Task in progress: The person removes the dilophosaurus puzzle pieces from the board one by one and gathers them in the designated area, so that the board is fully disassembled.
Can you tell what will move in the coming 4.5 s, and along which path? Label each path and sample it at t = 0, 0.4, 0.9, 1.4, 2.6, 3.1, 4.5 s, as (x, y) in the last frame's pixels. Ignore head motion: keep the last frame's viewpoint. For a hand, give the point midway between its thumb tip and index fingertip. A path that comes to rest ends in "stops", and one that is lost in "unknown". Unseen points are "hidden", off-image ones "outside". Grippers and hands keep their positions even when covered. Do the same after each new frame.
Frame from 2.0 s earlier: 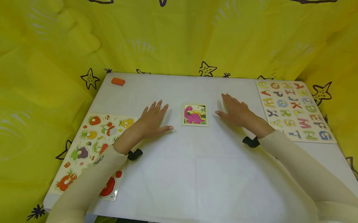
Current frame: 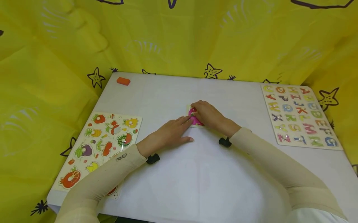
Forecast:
puzzle piece with pink dinosaur head: (192, 111) (192, 111) (192, 110) (193, 110) (194, 110) (203, 104) (224, 108)
right hand: (194, 110) (195, 111) (195, 109) (195, 109) (197, 107) (208, 101) (228, 104)

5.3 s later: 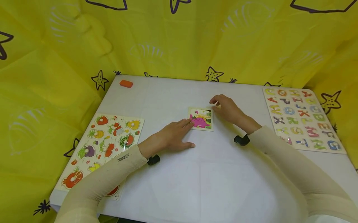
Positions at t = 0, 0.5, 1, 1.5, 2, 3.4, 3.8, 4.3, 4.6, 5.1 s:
white puzzle piece with small pink mark: (199, 112) (199, 112) (198, 112) (199, 112) (199, 111) (200, 112) (212, 103) (237, 106) (238, 110) (237, 111)
right hand: (215, 106) (205, 113) (205, 112) (204, 114) (204, 113) (206, 110) (219, 102) (243, 104) (246, 108) (243, 109)

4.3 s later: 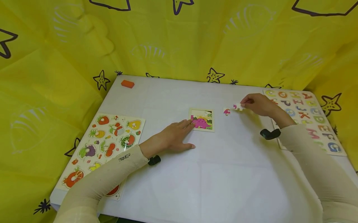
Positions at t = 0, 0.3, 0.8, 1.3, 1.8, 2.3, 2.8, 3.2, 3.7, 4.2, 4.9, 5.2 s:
puzzle piece with dark green leaves: (209, 114) (209, 114) (209, 114) (209, 114) (209, 114) (209, 114) (209, 114) (209, 114) (209, 114) (209, 114) (210, 113) (214, 108)
right hand: (244, 105) (247, 109) (244, 110) (239, 107) (214, 111) (211, 114) (211, 115) (211, 114) (211, 114) (211, 114) (213, 112) (216, 107)

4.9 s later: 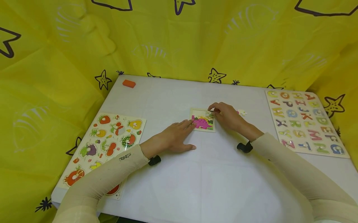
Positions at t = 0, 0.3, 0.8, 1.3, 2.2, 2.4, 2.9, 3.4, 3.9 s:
puzzle piece with dark green leaves: (211, 113) (215, 108) (251, 106) (257, 114) stops
right hand: (214, 112) (217, 107) (255, 103) (263, 111) (234, 105) (215, 111) (200, 118) stops

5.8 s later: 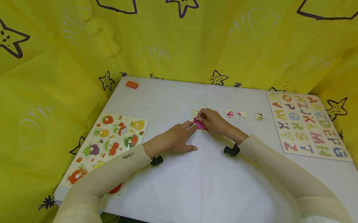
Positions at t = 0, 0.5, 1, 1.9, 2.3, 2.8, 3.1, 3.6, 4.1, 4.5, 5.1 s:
pink and green dinosaur neck puzzle piece: (197, 120) (203, 115) (229, 112) (230, 123) (229, 123) hidden hidden hidden hidden hidden hidden
right hand: (201, 119) (209, 113) (234, 111) (234, 122) (230, 119) (210, 118) (207, 120) (206, 120) (206, 120) (206, 120) (209, 119)

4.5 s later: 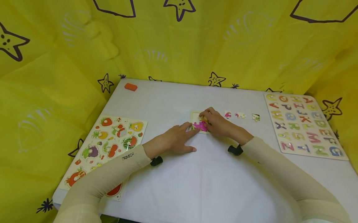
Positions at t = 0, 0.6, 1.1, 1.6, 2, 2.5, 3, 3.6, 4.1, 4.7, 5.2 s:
pink and yellow dinosaur back puzzle piece: (203, 121) (205, 122) (225, 116) (243, 129) (243, 128) stops
right hand: (204, 121) (207, 120) (230, 114) (247, 124) (244, 123) (244, 121) (225, 117) (213, 122) stops

